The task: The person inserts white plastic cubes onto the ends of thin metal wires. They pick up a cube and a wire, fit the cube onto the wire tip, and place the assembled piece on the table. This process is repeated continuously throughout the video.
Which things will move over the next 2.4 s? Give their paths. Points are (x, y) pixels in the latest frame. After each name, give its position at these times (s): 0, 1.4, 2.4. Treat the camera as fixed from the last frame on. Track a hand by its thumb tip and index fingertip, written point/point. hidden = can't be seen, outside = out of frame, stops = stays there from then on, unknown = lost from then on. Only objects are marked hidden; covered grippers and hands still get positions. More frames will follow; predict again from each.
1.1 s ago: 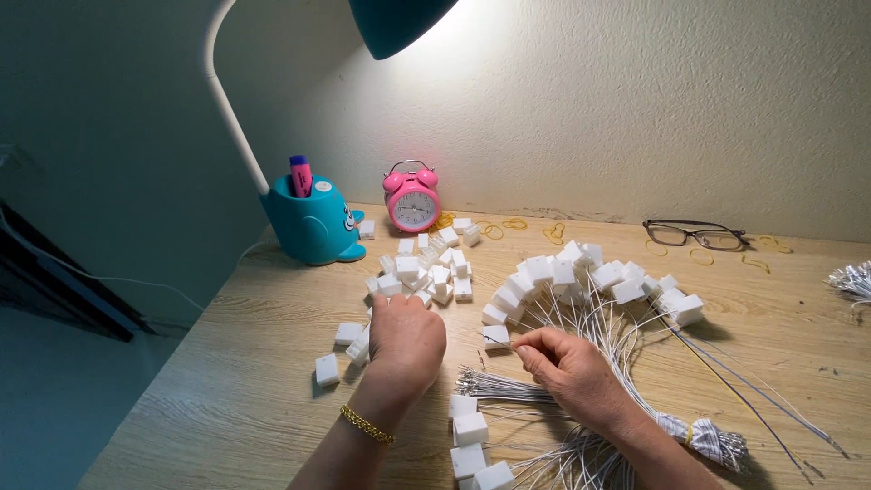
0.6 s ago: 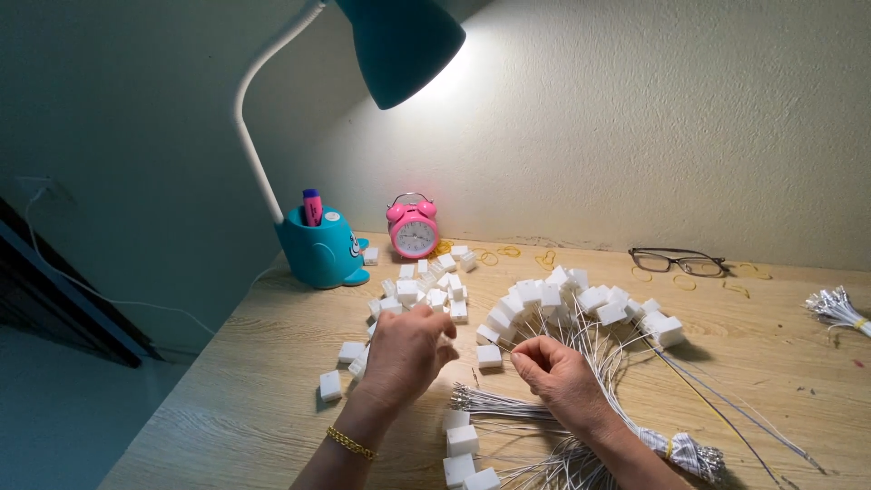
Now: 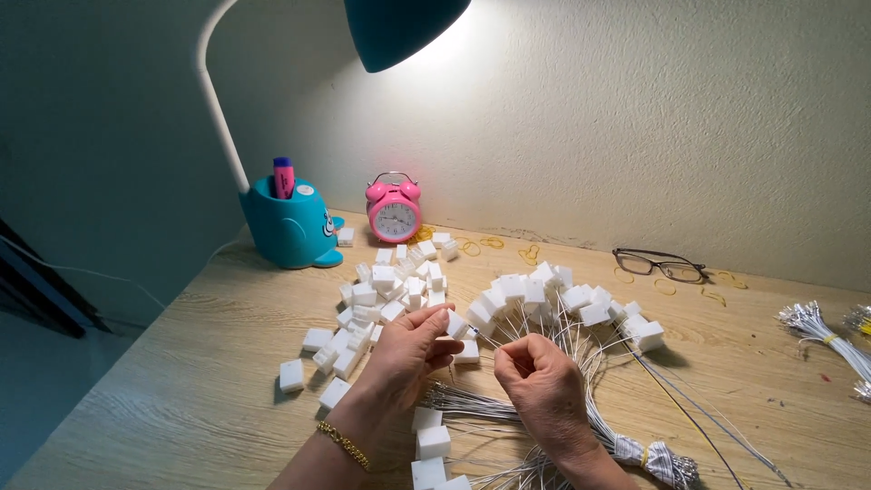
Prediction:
left hand: (449, 315)/(456, 307) (456, 317)/(455, 322) (462, 319)/(462, 326)

